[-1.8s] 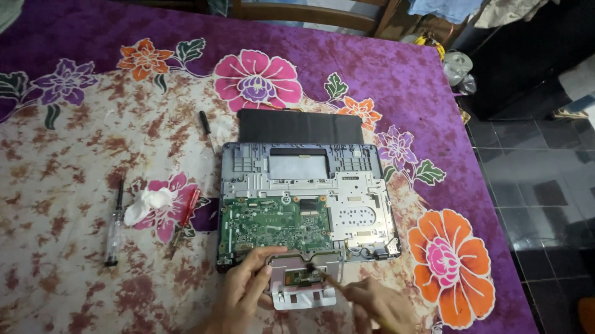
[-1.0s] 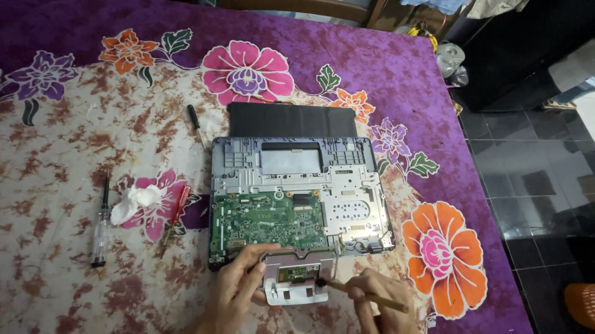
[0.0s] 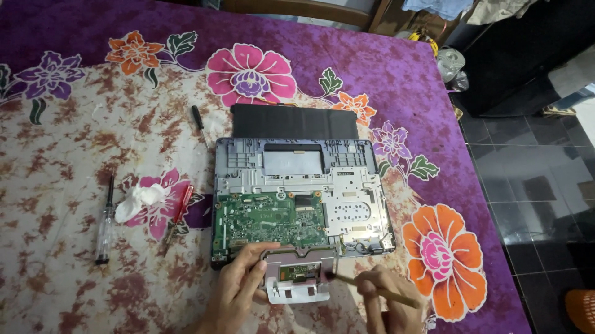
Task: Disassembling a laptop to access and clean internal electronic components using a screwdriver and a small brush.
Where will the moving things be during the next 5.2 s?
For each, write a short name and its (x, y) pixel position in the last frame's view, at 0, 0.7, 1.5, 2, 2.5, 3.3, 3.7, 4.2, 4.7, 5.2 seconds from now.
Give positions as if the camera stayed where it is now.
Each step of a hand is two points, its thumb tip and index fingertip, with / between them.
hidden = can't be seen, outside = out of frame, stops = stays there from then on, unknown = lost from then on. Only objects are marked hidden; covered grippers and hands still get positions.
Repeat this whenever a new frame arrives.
small wooden-handled brush: (372, 289) (363, 302) (316, 294) (317, 302) (319, 303) (347, 297) (339, 296) (345, 290) (301, 306) (302, 303)
right hand: (368, 281)/(357, 289) (357, 296)/(343, 295) (335, 316)/(315, 301) (333, 315)/(314, 301) (333, 316)/(317, 299) (349, 299)/(340, 295) (354, 301)/(346, 302) (348, 299)/(337, 292) (309, 323)/(304, 307) (318, 326)/(305, 306)

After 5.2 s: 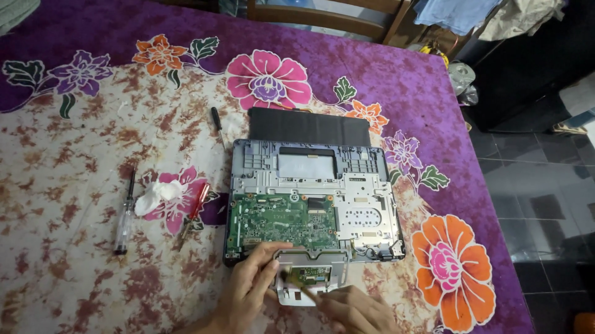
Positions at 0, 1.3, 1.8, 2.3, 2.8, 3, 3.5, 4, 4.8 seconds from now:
small wooden-handled brush: (316, 301) (315, 307) (354, 297) (361, 301) (381, 303) (380, 300) (384, 293) (384, 290) (367, 290)
left hand: (277, 261)/(293, 246) (271, 259)/(280, 240) (270, 258)/(281, 241) stops
right hand: (331, 323)/(318, 304) (317, 320)/(314, 307) (343, 313)/(344, 301) (368, 297)/(356, 305) (374, 289)/(361, 297) (373, 290)/(358, 294) (379, 285)/(365, 284) (383, 286)/(368, 284) (376, 296)/(356, 290)

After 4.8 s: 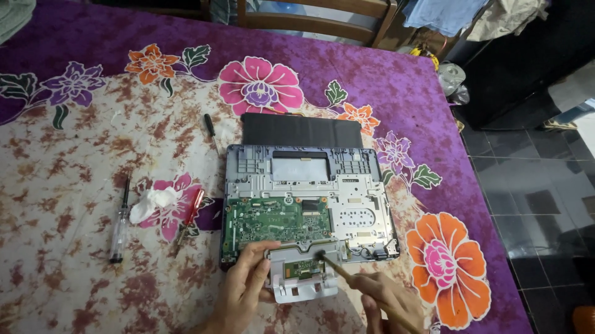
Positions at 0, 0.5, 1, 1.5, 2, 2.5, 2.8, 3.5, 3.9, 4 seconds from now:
small wooden-handled brush: (361, 289) (345, 292) (332, 297) (318, 296) (325, 299) (338, 299) (342, 300) (347, 298) (321, 303) (324, 302)
right hand: (370, 294)/(351, 289) (356, 303)/(339, 288) (344, 315)/(328, 294) (329, 317)/(321, 298) (335, 319)/(319, 289) (347, 304)/(331, 295) (350, 304)/(334, 302) (348, 302)/(338, 302) (320, 313)/(328, 308) (327, 311)/(329, 307)

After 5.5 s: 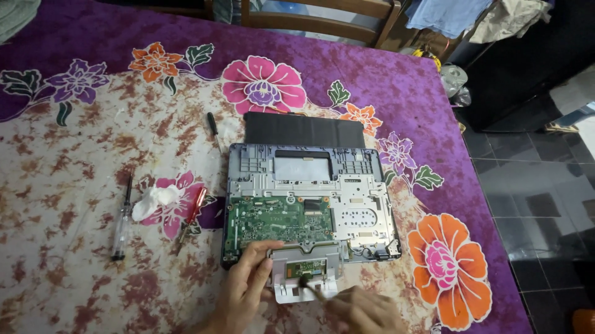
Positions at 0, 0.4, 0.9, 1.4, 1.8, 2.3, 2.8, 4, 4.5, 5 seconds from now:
small wooden-handled brush: (325, 302) (321, 303) (328, 301) (354, 301) (359, 293) (352, 291) (359, 291) (370, 291) (363, 293) (357, 291)
right hand: (331, 315)/(328, 307) (325, 313)/(326, 307) (331, 318)/(329, 307) (354, 299)/(343, 304) (355, 296)/(347, 291) (355, 298)/(346, 292) (362, 292)/(352, 290) (368, 287)/(356, 287) (365, 291)/(353, 289) (360, 291)/(351, 290)

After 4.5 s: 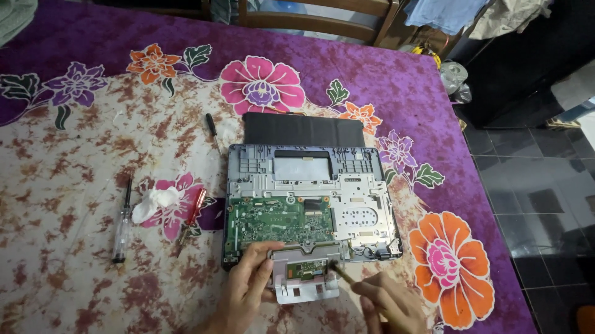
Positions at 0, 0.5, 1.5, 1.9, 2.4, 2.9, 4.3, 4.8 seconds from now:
small wooden-handled brush: (363, 294) (357, 292) (356, 287) (348, 281) (364, 277) (370, 277) (327, 279) (298, 306)
right hand: (365, 292)/(353, 290) (361, 292)/(351, 291) (368, 287)/(357, 282) (359, 295)/(350, 282) (367, 294)/(359, 276) (367, 281)/(357, 272) (325, 303)/(319, 281) (311, 326)/(303, 312)

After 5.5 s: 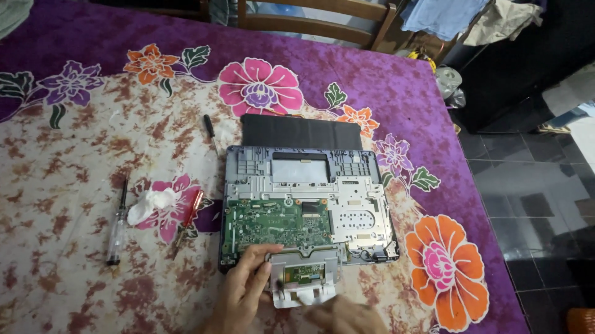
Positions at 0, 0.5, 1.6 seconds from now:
small wooden-handled brush: (305, 307) (300, 315) (356, 311)
right hand: (305, 328)/(296, 312) (316, 323)/(301, 317) (348, 307)/(333, 308)

